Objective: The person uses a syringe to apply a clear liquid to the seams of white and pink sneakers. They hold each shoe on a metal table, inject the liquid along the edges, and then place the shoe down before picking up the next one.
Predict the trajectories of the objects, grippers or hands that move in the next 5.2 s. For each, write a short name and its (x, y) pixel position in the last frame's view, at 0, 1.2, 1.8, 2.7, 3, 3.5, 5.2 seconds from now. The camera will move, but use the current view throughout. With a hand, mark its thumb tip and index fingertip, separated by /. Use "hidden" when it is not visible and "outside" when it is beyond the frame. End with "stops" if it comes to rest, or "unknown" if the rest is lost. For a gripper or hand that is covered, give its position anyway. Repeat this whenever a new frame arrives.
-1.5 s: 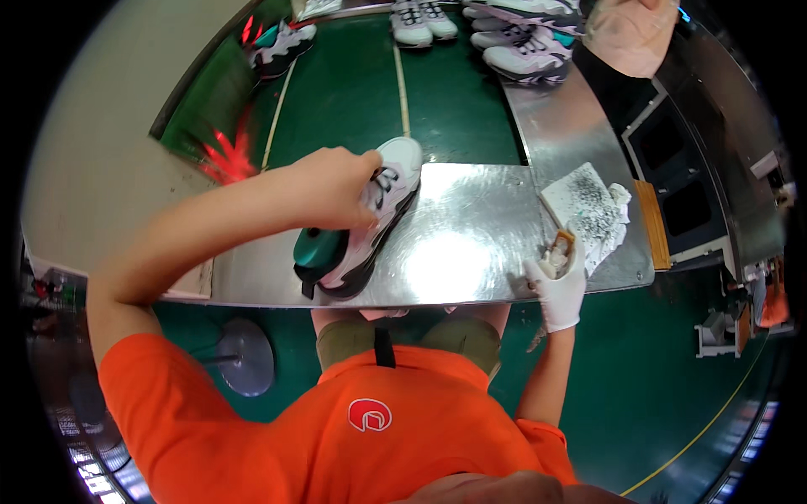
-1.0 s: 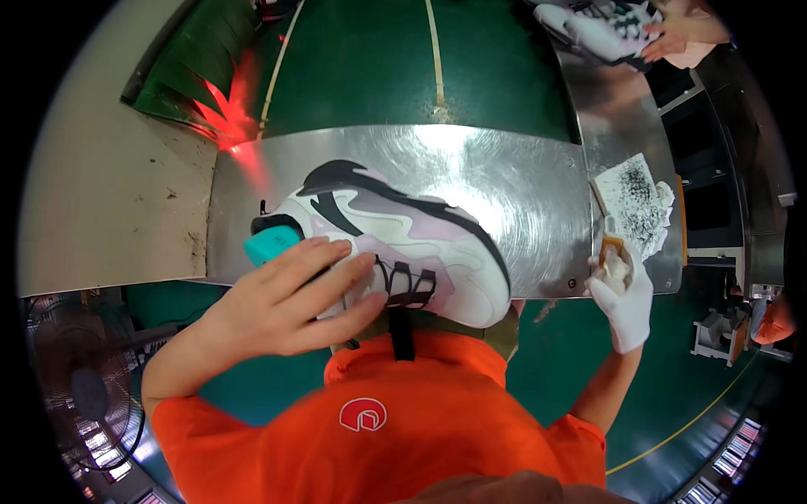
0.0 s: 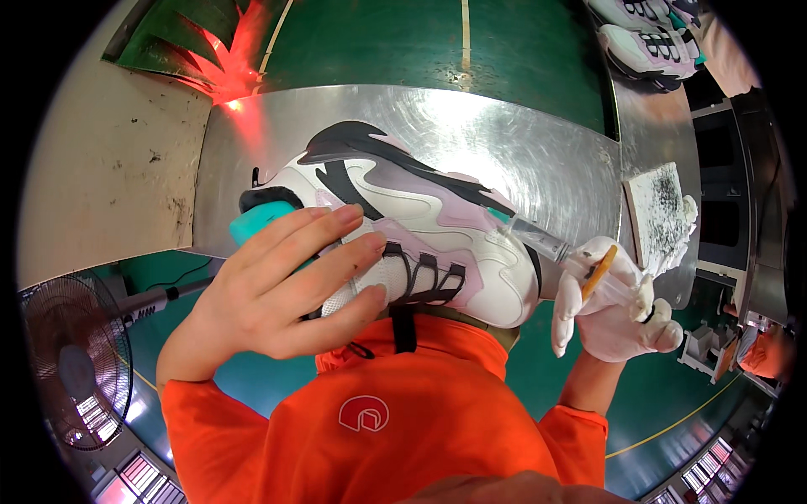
white and pink sneaker: (403, 229) (407, 225) (417, 232) (450, 247) (444, 242) (455, 237) (504, 228)
clear syringe with green tip: (555, 248) (565, 255) (574, 273) (588, 296) (591, 313) (575, 302) (606, 278)
left hand: (357, 288)/(365, 286) (352, 288)/(373, 290) (351, 284)/(372, 292) (400, 324)/(420, 320) (397, 314)/(414, 319) (395, 308)/(422, 295) (614, 237)/(617, 153)
right hand: (681, 345)/(580, 259) (685, 351)/(578, 250) (678, 366)/(585, 275) (638, 392)/(596, 310) (624, 407)/(582, 310) (571, 385)/(567, 310) (574, 455)/(607, 476)

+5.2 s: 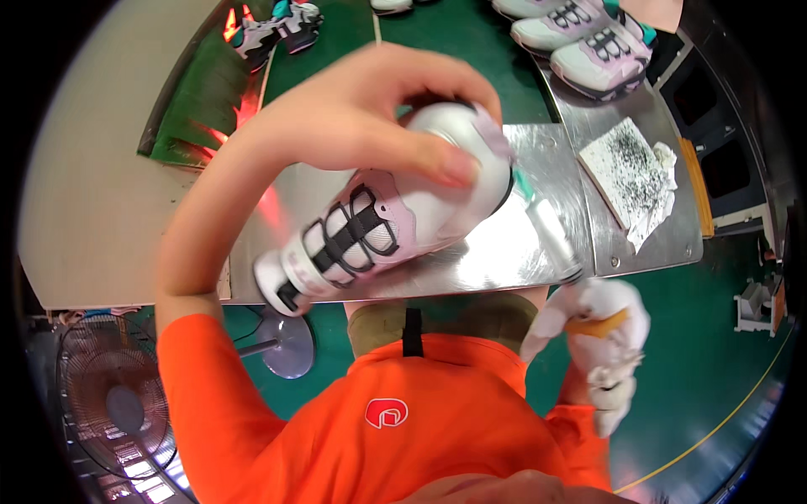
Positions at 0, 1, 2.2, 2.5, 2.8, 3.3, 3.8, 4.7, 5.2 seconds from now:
white and pink sneaker: (385, 214) (361, 206) (382, 201) (347, 213) (328, 246) (328, 244) (322, 244) (313, 242) (311, 242)
clear syringe with green tip: (557, 242) (377, 135) (526, 204) (519, 202) (498, 181) (458, 180) (435, 173) (417, 155) (380, 151)
left hand: (465, 186)/(477, 127) (277, 151)/(299, 127) (345, 157)/(390, 151) (275, 214)/(306, 189) (275, 282)/(297, 263) (287, 282)/(301, 263) (280, 282)/(296, 255) (279, 280)/(307, 264) (280, 279)/(305, 259)
right hand: (580, 432)/(631, 451) (486, 167)/(389, 138) (488, 271)/(523, 191) (492, 270)/(499, 197) (488, 253)/(478, 181) (473, 261)/(430, 209) (457, 259)/(408, 204) (457, 236)/(394, 197) (427, 206)/(372, 198)

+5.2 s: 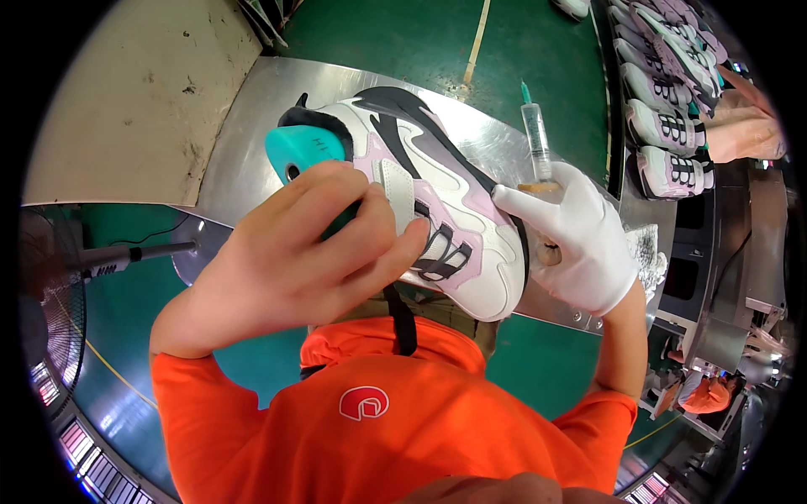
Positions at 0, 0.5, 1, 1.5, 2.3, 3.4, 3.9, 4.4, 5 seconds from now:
white and pink sneaker: (416, 202) (437, 200) (436, 202) (440, 204) outside stops
white and pink sneaker: (571, 8) (571, 8) (571, 8) (571, 8) (571, 8) (475, 106) (581, 217) (490, 225) (466, 217)
clear syringe with green tip: (538, 154) (616, 183) (552, 137) (585, 150) (614, 289) (608, 267) (607, 298) (622, 293) (590, 260)
left hand: (338, 227)/(416, 229) (350, 232)/(418, 215) (366, 231)/(421, 210) (361, 227)/(424, 213) (586, 19)/outside (408, 126)/(412, 128) (546, 364)/(548, 337) (422, 247)/(448, 241) (427, 277)/(449, 264)
right hand: (542, 232)/(507, 193) (578, 258)/(585, 212) (500, 184)/(521, 158) (544, 208)/(554, 168) (558, 296)/(613, 287) (587, 257)/(608, 255) (572, 306)/(608, 286) (598, 321)/(622, 288) (675, 349)/(613, 269)

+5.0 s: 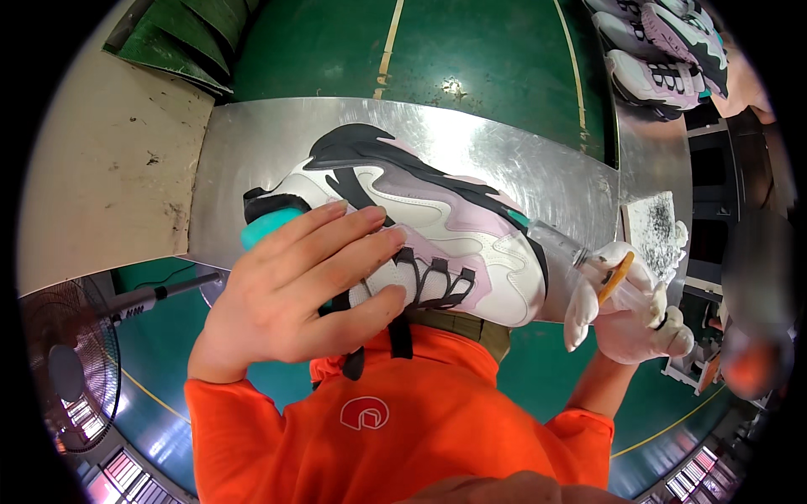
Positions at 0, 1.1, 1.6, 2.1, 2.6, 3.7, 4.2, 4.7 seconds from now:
white and pink sneaker: (410, 229) (417, 225) (449, 241) (447, 239) (421, 226) (413, 222) stops
clear syringe with green tip: (574, 252) (635, 239) (634, 309) (648, 331) (599, 262) (555, 239) (569, 247) (580, 260)
left hand: (375, 298)/(382, 287) (386, 294)/(387, 281) (382, 299)/(386, 266) (388, 297)/(393, 262) (392, 292)/(383, 281) (385, 290)/(396, 280) (388, 291)/(391, 280) (388, 292)/(385, 282)
right hand: (690, 352)/(605, 259) (688, 337)/(653, 246) (639, 379)/(645, 323) (640, 398)/(653, 340) (687, 365)/(629, 293) (691, 326)/(610, 253) (694, 338)/(609, 258) (689, 359)/(606, 267)

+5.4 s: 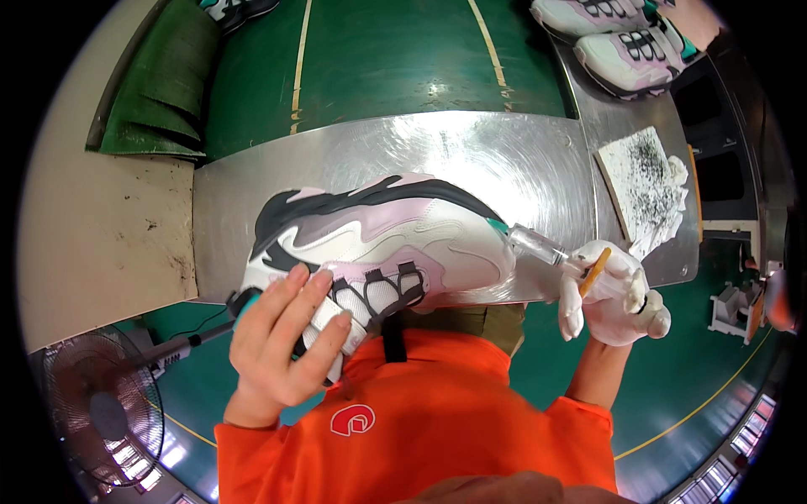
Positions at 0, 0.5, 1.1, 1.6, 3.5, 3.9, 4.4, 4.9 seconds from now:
white and pink sneaker: (372, 252) (388, 258) (385, 255) (413, 214) (319, 185) (347, 184) (373, 206) (324, 248)
clear syringe with green tip: (549, 251) (550, 270) (558, 294) (519, 260) (340, 118) (471, 45) (562, 184) (568, 192)
left hand: (330, 323)/(339, 316) (373, 338)/(360, 330) (369, 333)/(360, 330) (354, 268)/(338, 217) (217, 117)/(247, 83) (229, 171)/(246, 184) (288, 155)/(340, 129) (256, 262)/(278, 245)
right hand: (670, 335)/(564, 253) (637, 362)/(570, 279) (614, 399)/(555, 296) (506, 391)/(515, 283) (469, 231)/(375, 119) (606, 161)/(502, 35) (500, 278)/(551, 185) (531, 263)/(561, 173)

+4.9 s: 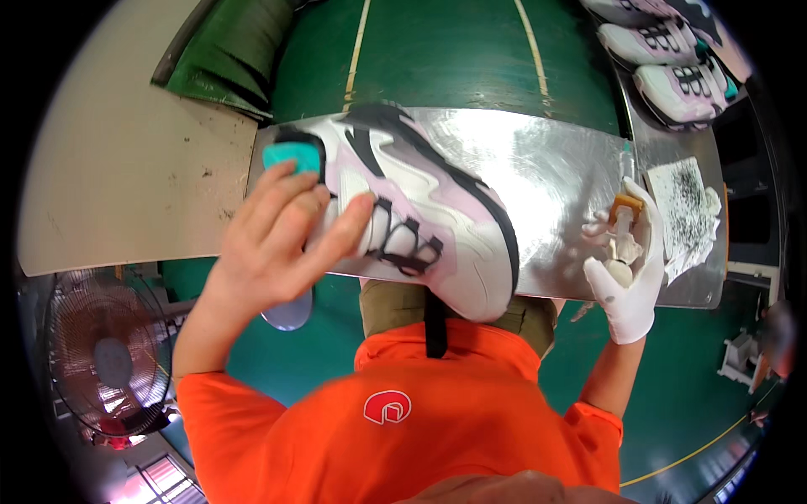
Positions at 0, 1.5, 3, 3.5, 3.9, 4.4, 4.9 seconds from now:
clear syringe with green tip: (625, 199) (578, 123) (523, 127) (636, 149) (671, 244) (552, 83) (518, 80)
left hand: (333, 216)/(367, 200) (348, 250)/(374, 223) (353, 244)/(389, 239) (358, 246)/(388, 240) (350, 249)/(382, 241) (361, 248)/(381, 235) (367, 243)/(392, 228)
right hand: (588, 258)/(620, 183) (541, 198)/(566, 130) (488, 188)/(522, 127) (605, 202)/(630, 140) (648, 267)/(668, 236) (526, 171)/(538, 103) (519, 164)/(511, 108)

